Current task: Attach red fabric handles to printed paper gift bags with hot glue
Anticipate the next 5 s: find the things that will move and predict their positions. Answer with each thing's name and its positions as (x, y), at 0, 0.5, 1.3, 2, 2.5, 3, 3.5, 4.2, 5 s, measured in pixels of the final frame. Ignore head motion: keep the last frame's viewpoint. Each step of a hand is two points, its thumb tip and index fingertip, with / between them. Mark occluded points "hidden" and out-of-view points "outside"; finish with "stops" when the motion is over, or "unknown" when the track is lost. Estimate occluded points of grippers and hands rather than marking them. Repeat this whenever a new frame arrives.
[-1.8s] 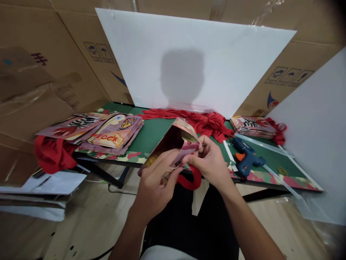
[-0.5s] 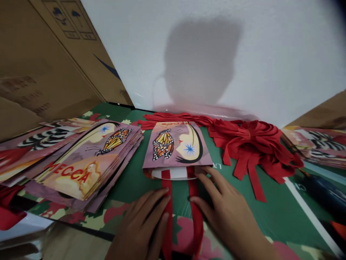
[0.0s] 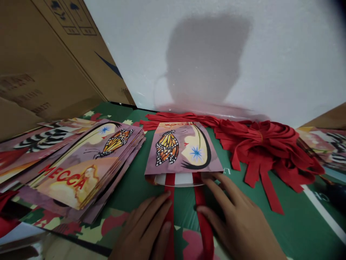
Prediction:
printed paper gift bag: (182, 152) (186, 150) (193, 160) stops
blue hot glue gun: (338, 196) (338, 196) (338, 196) outside outside (260, 221) (230, 205) (217, 194) (242, 200)
red fabric handle: (205, 231) outside outside stops
left hand: (162, 225)/(171, 203) (172, 181)/(176, 167) (180, 194)/(186, 176) (183, 194)/(187, 175) (184, 193)/(188, 173) (185, 196)/(188, 174) (187, 199)/(187, 174) stops
right hand: (202, 204)/(203, 179) (203, 201)/(201, 182) (218, 218)/(209, 186) outside outside outside outside outside/(211, 251) outside

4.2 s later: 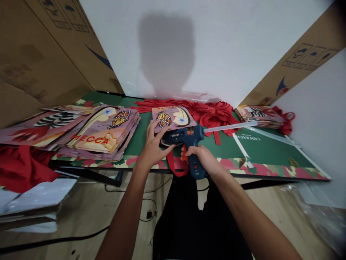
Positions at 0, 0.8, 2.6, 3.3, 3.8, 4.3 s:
blue hot glue gun: (189, 142) (201, 143) (200, 142) (193, 143) (190, 142) (193, 140)
right hand: (186, 153)/(183, 153) (195, 154)/(196, 155) (192, 153)/(190, 151) (189, 152)/(186, 152) (186, 152)/(184, 157) (189, 153)/(189, 157)

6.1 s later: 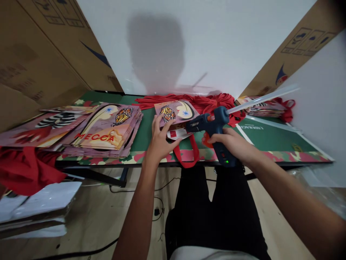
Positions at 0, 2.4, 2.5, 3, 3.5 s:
blue hot glue gun: (215, 129) (262, 136) stops
red fabric handle: (188, 165) (188, 165) (188, 165) (180, 170) (185, 170)
left hand: (178, 138)/(176, 122) (177, 136)/(175, 123) (178, 137)/(175, 123) (173, 137)/(176, 123) (176, 144)/(177, 135)

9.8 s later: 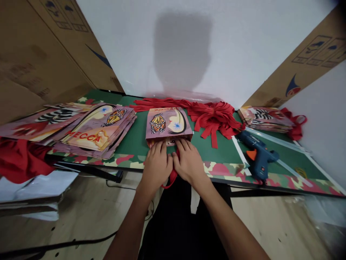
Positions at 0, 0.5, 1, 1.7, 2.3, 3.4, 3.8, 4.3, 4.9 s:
printed paper gift bag: (168, 125) (169, 124) (169, 124) (168, 126) (170, 126) (169, 121) (173, 137) (173, 138) (175, 141)
red fabric handle: (170, 182) (170, 180) (167, 179) (171, 177) (169, 187) (248, 129) (206, 165) (186, 186) (175, 123)
left hand: (167, 155)/(167, 143) (168, 154)/(166, 143) (167, 153)/(169, 143) (173, 156)/(168, 144) (154, 153)/(155, 150) (163, 163)/(164, 159) (160, 166)/(161, 149) (159, 159)/(162, 149) (158, 158)/(165, 141)
right hand: (174, 153)/(175, 141) (175, 153)/(174, 140) (173, 154)/(168, 142) (175, 155)/(170, 142) (192, 148)/(185, 148) (188, 121)/(167, 114) (169, 173)/(159, 168) (200, 181)/(185, 173) (175, 129)/(170, 127)

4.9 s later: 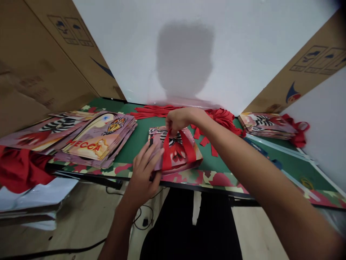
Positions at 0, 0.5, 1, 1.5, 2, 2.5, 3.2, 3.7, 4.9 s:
printed paper gift bag: (174, 150) (175, 146) (178, 146) (178, 147) (178, 149) (177, 147) (160, 149) (161, 155) (208, 172)
red fabric handle: (174, 131) (174, 135) (177, 133) (178, 134) (177, 134) (157, 142) (157, 142) (157, 142) (171, 163)
red fabric handle: hidden hidden hidden hidden hidden hidden hidden (139, 113) (224, 230)
left hand: (156, 168)/(164, 151) (155, 162)/(169, 148) (158, 159)/(172, 145) (159, 161)/(173, 148) (158, 160)/(171, 145) (167, 189)/(182, 177) (138, 192)/(157, 178) (151, 194)/(158, 184) (198, 208)/(183, 192)
right hand: (174, 137)/(170, 135) (175, 181)/(173, 184) (185, 166)/(174, 158) (186, 178)/(177, 171) (184, 192)/(177, 177) (187, 191)/(178, 177) (167, 114)/(163, 115) (142, 118)/(141, 119) (213, 218)/(203, 210)

